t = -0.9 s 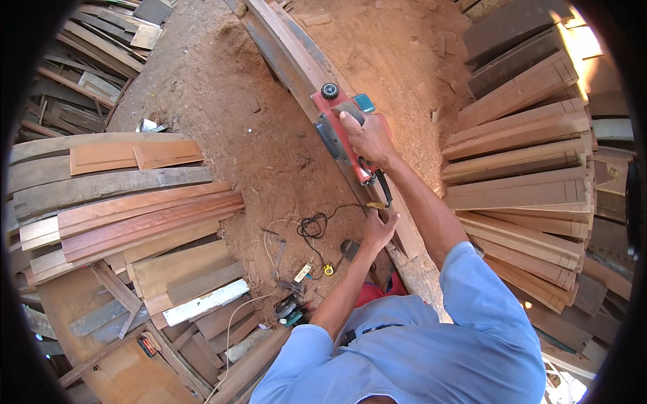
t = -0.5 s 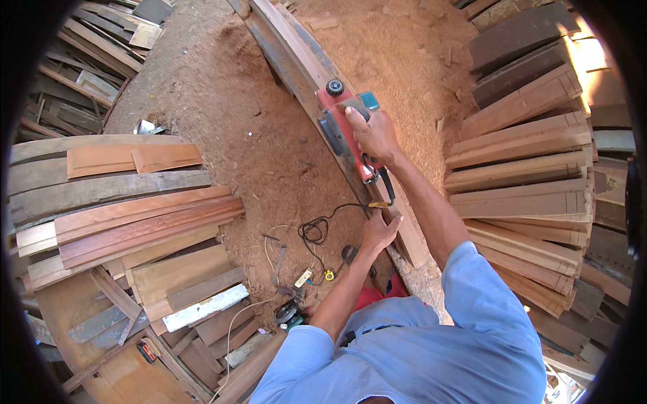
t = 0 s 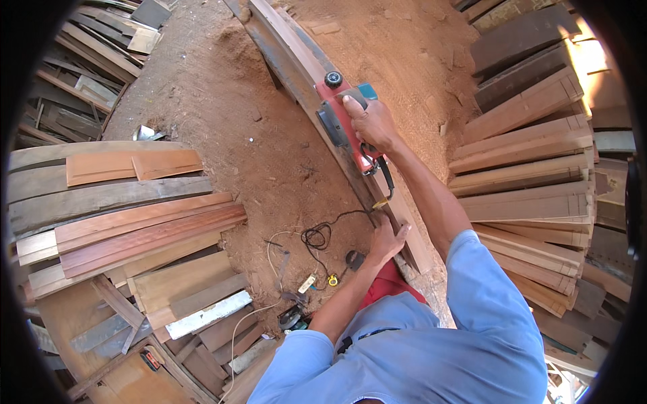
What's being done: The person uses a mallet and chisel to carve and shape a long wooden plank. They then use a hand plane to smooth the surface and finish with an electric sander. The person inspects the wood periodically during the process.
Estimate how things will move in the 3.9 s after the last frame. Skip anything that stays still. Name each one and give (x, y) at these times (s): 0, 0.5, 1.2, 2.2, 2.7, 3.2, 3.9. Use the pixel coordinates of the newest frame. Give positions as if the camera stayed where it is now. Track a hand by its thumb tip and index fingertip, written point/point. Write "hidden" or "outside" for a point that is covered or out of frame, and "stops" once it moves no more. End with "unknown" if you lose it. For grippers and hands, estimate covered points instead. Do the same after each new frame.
red electric planer: (347, 118) (334, 95) (315, 73) (298, 44) (282, 28) (273, 15) (261, 5)
left hand: (408, 227)/(379, 212) (409, 230)/(377, 211) (379, 174)/(365, 178) (379, 182)/(360, 179) (339, 115)/(331, 120) (323, 83)/(312, 94) (329, 80)/(305, 84)
right hand: (346, 100)/(350, 116) (330, 76)/(338, 97) (309, 57)/(323, 79) (288, 30)/(303, 49) (277, 16)/(288, 30) (263, 3)/(277, 18) outside/(266, 7)

